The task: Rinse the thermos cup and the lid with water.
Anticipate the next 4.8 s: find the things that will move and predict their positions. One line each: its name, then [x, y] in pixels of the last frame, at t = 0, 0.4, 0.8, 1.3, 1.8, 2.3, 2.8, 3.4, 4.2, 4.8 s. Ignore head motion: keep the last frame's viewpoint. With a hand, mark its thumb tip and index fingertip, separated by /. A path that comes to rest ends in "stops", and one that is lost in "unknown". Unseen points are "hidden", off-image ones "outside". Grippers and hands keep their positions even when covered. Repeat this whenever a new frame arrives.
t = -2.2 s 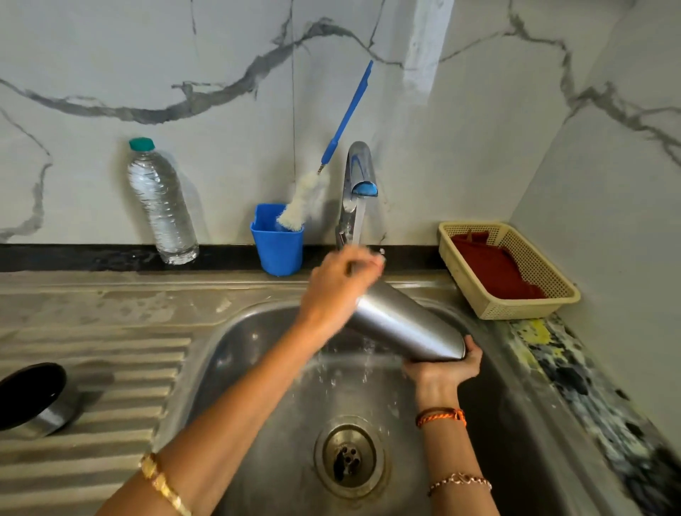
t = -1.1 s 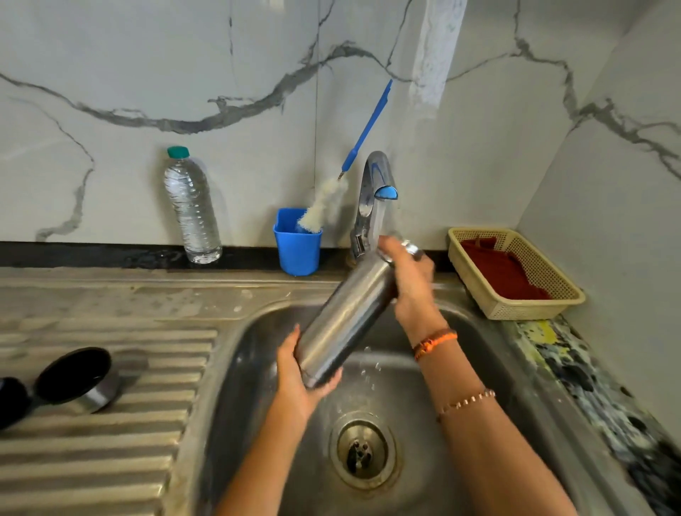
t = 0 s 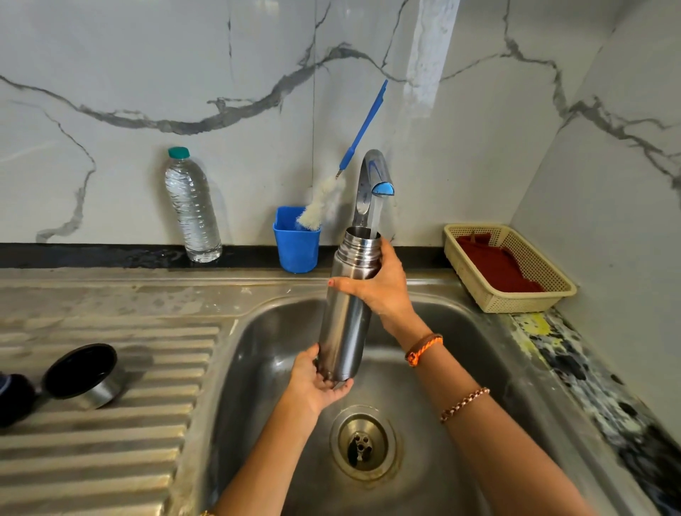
stainless steel thermos flask: [348, 306] [370, 288] [367, 334] [357, 337] [365, 322] [366, 347] [323, 342] [344, 326] [348, 298] [386, 292]
left hand: [324, 344]/[336, 353] [321, 345]/[335, 352] [327, 362]/[341, 383] [315, 360]/[332, 375] [290, 332]/[289, 342] [397, 306]/[352, 276] [250, 353]/[265, 357] [316, 345]/[341, 374] [289, 300]/[291, 307] [376, 241]/[374, 245]
right hand: [328, 283]/[357, 240] [349, 276]/[395, 230] [347, 323]/[396, 270] [332, 304]/[375, 250] [378, 296]/[418, 265] [383, 352]/[354, 361] [343, 297]/[378, 294] [330, 281]/[339, 251] [387, 235]/[400, 249] [435, 310]/[416, 308]

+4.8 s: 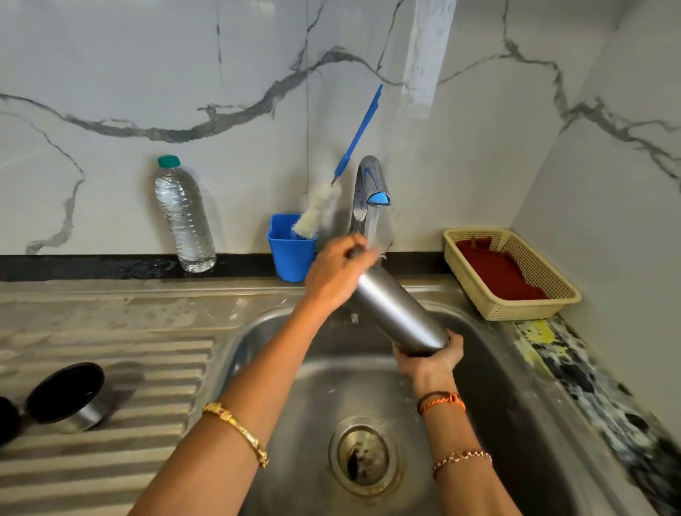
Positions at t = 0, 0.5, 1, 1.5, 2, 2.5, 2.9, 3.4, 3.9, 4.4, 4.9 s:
stainless steel thermos flask: [390, 302] [340, 325] [347, 334] [397, 349] [388, 354] [373, 355] [398, 341] [348, 291] [371, 326] [363, 376] [355, 460]
left hand: [380, 250]/[378, 255] [313, 360]/[349, 373] [318, 368]/[333, 372] [310, 389]/[326, 392] [308, 336]/[324, 351] [374, 282]/[339, 255] [429, 283]/[399, 262] [372, 265]/[349, 226] [417, 318]/[385, 247] [416, 312]/[355, 247] [436, 374]/[355, 270]
right hand: [441, 319]/[421, 317] [320, 302]/[352, 253] [320, 299]/[365, 252] [362, 342]/[422, 284] [395, 311]/[441, 287] [398, 332]/[383, 343] [413, 351]/[391, 358] [362, 298]/[337, 299] [379, 329]/[345, 336] [370, 375]/[350, 376] [323, 426]/[361, 357]

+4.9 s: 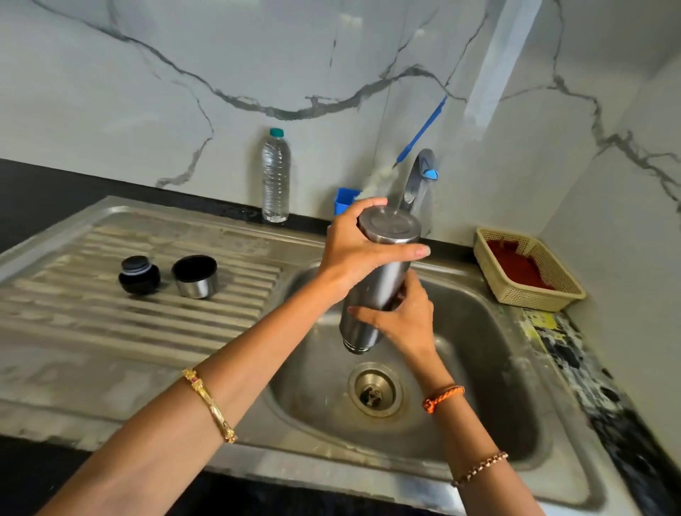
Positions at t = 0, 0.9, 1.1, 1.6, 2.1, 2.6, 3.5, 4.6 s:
stainless steel thermos flask: [377, 280] outside outside outside outside outside hidden hidden
black thermos stopper lid: [138, 276] [138, 276] [138, 276] [138, 276] [138, 276] [112, 266] [356, 297] [365, 276]
left hand: [432, 254]/[391, 200] [7, 180]/[26, 156] outside/[4, 151] outside/[8, 165] outside [53, 248]/[51, 230] [343, 277]/[363, 286] [362, 253]/[377, 269]
right hand: [350, 308]/[383, 273] [13, 227]/[66, 180] outside/[47, 172] outside/[47, 186] [68, 245]/[109, 201] [94, 259]/[113, 246] [367, 280]/[365, 286] [371, 257]/[357, 245]

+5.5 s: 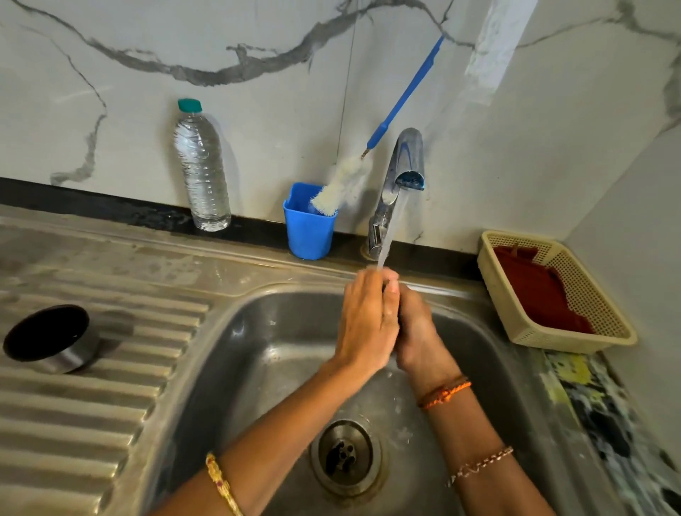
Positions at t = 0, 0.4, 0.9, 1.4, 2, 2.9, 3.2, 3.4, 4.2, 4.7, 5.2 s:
black thermos stopper lid: [350, 311] [353, 309] [350, 294] [356, 284] [385, 282] [384, 283] [389, 275] [388, 280] [363, 278] [376, 274] [395, 280]
left hand: [393, 276]/[399, 276] [357, 279]/[377, 298] [353, 268]/[373, 281] [360, 265]/[379, 276] [374, 262]/[396, 266] [379, 260]/[392, 279] [383, 249]/[399, 249] [389, 276]/[401, 264] [356, 255]/[379, 272] [365, 246]/[391, 261] [399, 277]/[396, 249]
right hand: [385, 281]/[369, 281] [355, 301]/[348, 260] [370, 313]/[353, 267] [379, 304]/[367, 267] [380, 282]/[388, 258] [383, 297]/[399, 255] [406, 262]/[406, 238] [390, 264]/[378, 262] [376, 261]/[380, 249] [391, 282]/[391, 273] [406, 287]/[397, 275]

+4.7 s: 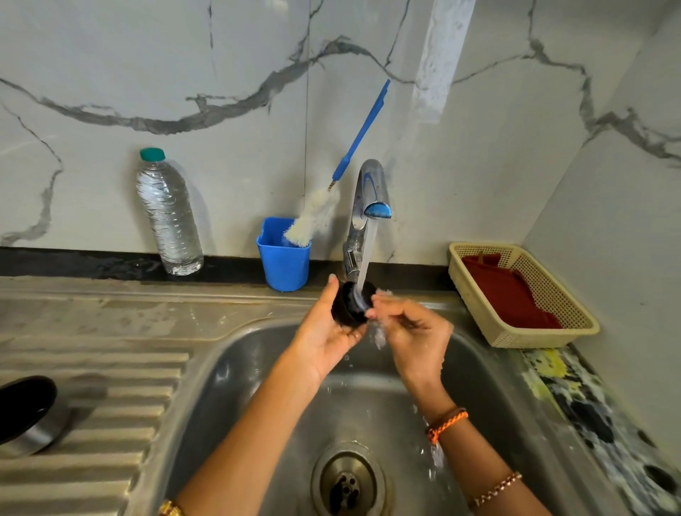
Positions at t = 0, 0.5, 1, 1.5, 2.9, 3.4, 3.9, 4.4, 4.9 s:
black thermos stopper lid: [354, 304] [373, 307] [347, 308] [369, 300] outside outside outside outside outside
left hand: [340, 275]/[366, 286] [376, 302]/[369, 274] [334, 279]/[352, 299] [376, 299]/[373, 270] outside outside outside outside outside
right hand: [369, 307]/[368, 299] [384, 310]/[374, 299] [361, 280]/[350, 261] [379, 301]/[351, 305] outside outside outside outside [39, 423]/[49, 380]

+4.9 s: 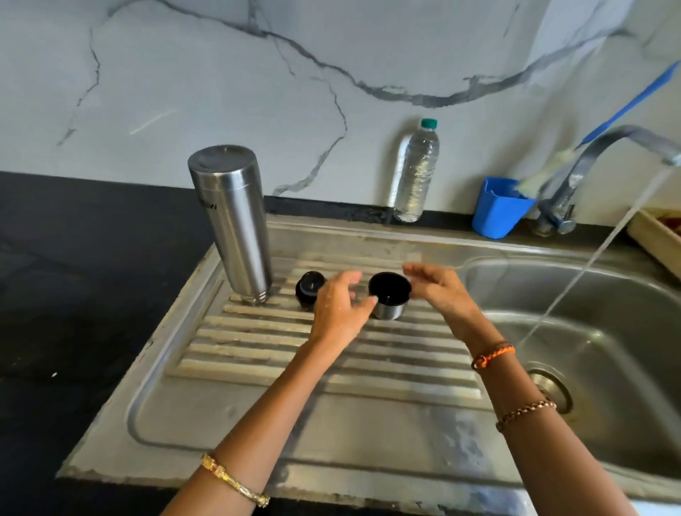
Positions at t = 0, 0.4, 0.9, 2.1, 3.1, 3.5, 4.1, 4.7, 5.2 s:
steel thermos cup with black interior: [389, 295] [389, 280] [574, 284] [600, 245] [606, 231] [615, 238] [625, 241] [598, 246] [608, 251]
left hand: [371, 293]/[358, 267] [394, 292]/[374, 259] [563, 258]/[562, 255] [595, 231]/[581, 224] [578, 213]/[595, 225] [594, 213]/[609, 233] [599, 220]/[625, 238] [595, 221]/[610, 235] [593, 231]/[614, 243]
right hand: [410, 288]/[401, 265] [405, 291]/[405, 262] [593, 266]/[571, 272] [610, 222]/[609, 234] [602, 242]/[589, 252] [614, 244]/[600, 251] [611, 238]/[593, 251] [615, 268]/[594, 255] [602, 257]/[581, 272]

